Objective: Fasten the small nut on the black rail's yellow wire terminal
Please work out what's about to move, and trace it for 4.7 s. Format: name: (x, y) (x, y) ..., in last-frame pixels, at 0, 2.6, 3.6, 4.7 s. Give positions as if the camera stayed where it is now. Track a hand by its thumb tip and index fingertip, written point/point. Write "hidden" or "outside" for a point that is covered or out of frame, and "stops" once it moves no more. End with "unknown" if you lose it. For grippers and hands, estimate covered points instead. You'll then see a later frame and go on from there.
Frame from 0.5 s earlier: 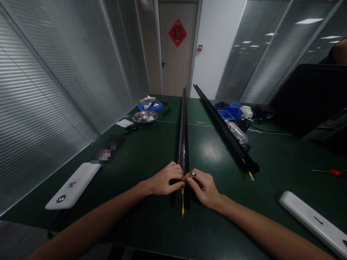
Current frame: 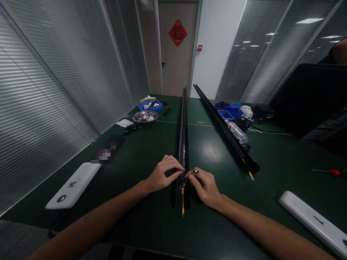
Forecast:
small metal socket wrench: (194, 172) hidden (192, 173) (190, 179)
left hand: (133, 173)/(135, 172) (143, 184)/(155, 191) (136, 185)/(133, 187) (135, 187)/(131, 193)
right hand: (141, 177)/(136, 180) (142, 180)/(139, 185) (139, 179)/(137, 182) (137, 185)/(134, 189)

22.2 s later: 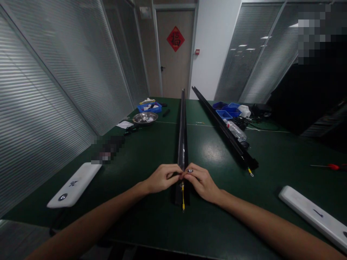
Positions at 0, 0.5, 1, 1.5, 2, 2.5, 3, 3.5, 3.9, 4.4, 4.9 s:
right hand: (137, 175)/(130, 180) (137, 174)/(131, 171) (143, 167)/(138, 165) (143, 166)/(137, 163) (143, 165)/(137, 164) (136, 169)/(133, 172) stops

